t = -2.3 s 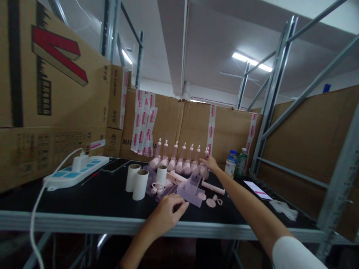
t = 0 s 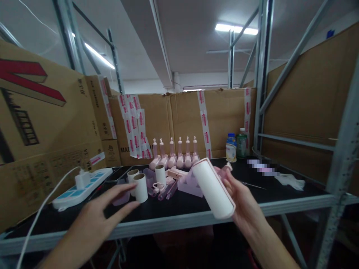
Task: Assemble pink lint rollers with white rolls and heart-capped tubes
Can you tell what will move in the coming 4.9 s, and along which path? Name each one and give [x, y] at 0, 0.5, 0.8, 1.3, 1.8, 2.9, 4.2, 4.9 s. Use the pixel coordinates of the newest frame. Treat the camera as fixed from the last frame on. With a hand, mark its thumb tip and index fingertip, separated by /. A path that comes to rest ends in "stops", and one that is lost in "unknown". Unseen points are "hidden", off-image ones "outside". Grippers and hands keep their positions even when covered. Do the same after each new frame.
white lint roll: [213, 190] [171, 218] [181, 221] [195, 233] [198, 229] [166, 197] [185, 211] [187, 218]
pink roller frame: [219, 182] [174, 199] [193, 206] [206, 224] [212, 224] [206, 236] [222, 174] [222, 174]
translucent purple tube handle: [223, 175] [198, 191] [207, 199] [211, 224] [216, 257] [224, 254] [238, 175] [238, 175]
pink heart cap: [228, 167] [220, 173] [214, 195] [222, 226] outside hidden [246, 175] [246, 175]
round pink end plug: hidden hidden hidden hidden hidden hidden [199, 196] [202, 205]
right hand: [224, 169]/[217, 169] [207, 186]/[200, 184] [216, 208]/[212, 203] [202, 224]/[190, 208] [209, 205]/[200, 213] [215, 189]/[214, 211] [203, 194]/[194, 182] [202, 218]/[200, 198]

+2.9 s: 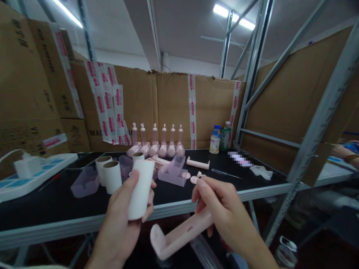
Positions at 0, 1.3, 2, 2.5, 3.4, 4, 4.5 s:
white lint roll: [141, 190] [164, 204] [165, 212] [165, 202] [147, 189] stops
pink roller frame: [185, 232] [208, 165] stops
translucent purple tube handle: [205, 253] [221, 167] stops
round pink end plug: hidden [182, 188] [184, 198] [192, 186] [188, 171] stops
left hand: [144, 172]/[150, 176] [173, 193]/[176, 199] [178, 204]/[179, 210] [176, 190]/[176, 197] [143, 182]/[152, 181] [145, 187]/[160, 184] [146, 186]/[159, 181]
right hand: [201, 180]/[197, 204] [186, 185]/[176, 173] [183, 212]/[182, 190] [190, 185]/[198, 178] [158, 210]/[158, 198] [153, 211]/[159, 200] [154, 209]/[164, 202]

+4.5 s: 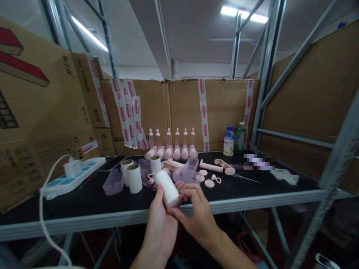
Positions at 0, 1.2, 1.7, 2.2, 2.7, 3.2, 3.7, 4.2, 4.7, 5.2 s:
white lint roll: [167, 188] hidden [121, 186] stops
pink roller frame: [224, 166] [224, 166] [224, 166] [219, 165] [213, 196] [180, 224] [193, 218] [237, 153] [225, 163] [212, 166]
translucent purple tube handle: [237, 167] [237, 167] [237, 167] [233, 167] [197, 213] [178, 221] [189, 217] [180, 199] [171, 185] [189, 189]
pink heart cap: [247, 167] hidden hidden hidden hidden hidden hidden hidden [197, 181] [213, 180]
round pink end plug: [174, 202] [216, 169] [207, 176] stops
right hand: [172, 208]/[181, 201] [216, 171]/[213, 172] [245, 169]/[238, 162] [234, 156]/[234, 152] [214, 197]/[204, 191] [229, 212]/[211, 179] [201, 236]/[199, 212] [237, 165]/[239, 158] [228, 163]/[232, 161] [218, 166]/[202, 176]

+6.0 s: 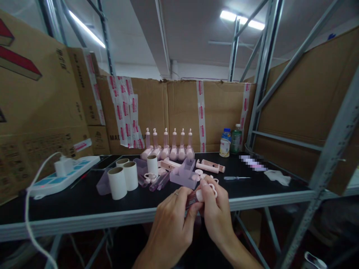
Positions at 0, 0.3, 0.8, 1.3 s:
translucent purple tube handle: [191, 200] [190, 199] [167, 194] [170, 191]
pink heart cap: [204, 194] [202, 194] [225, 169] [216, 177]
left hand: [197, 202]/[197, 206] [198, 201]/[195, 214] [173, 199]/[174, 197] [168, 194]/[173, 188]
right hand: [203, 181]/[202, 198] [198, 182]/[200, 199] [218, 165]/[217, 176] [213, 172]/[214, 171]

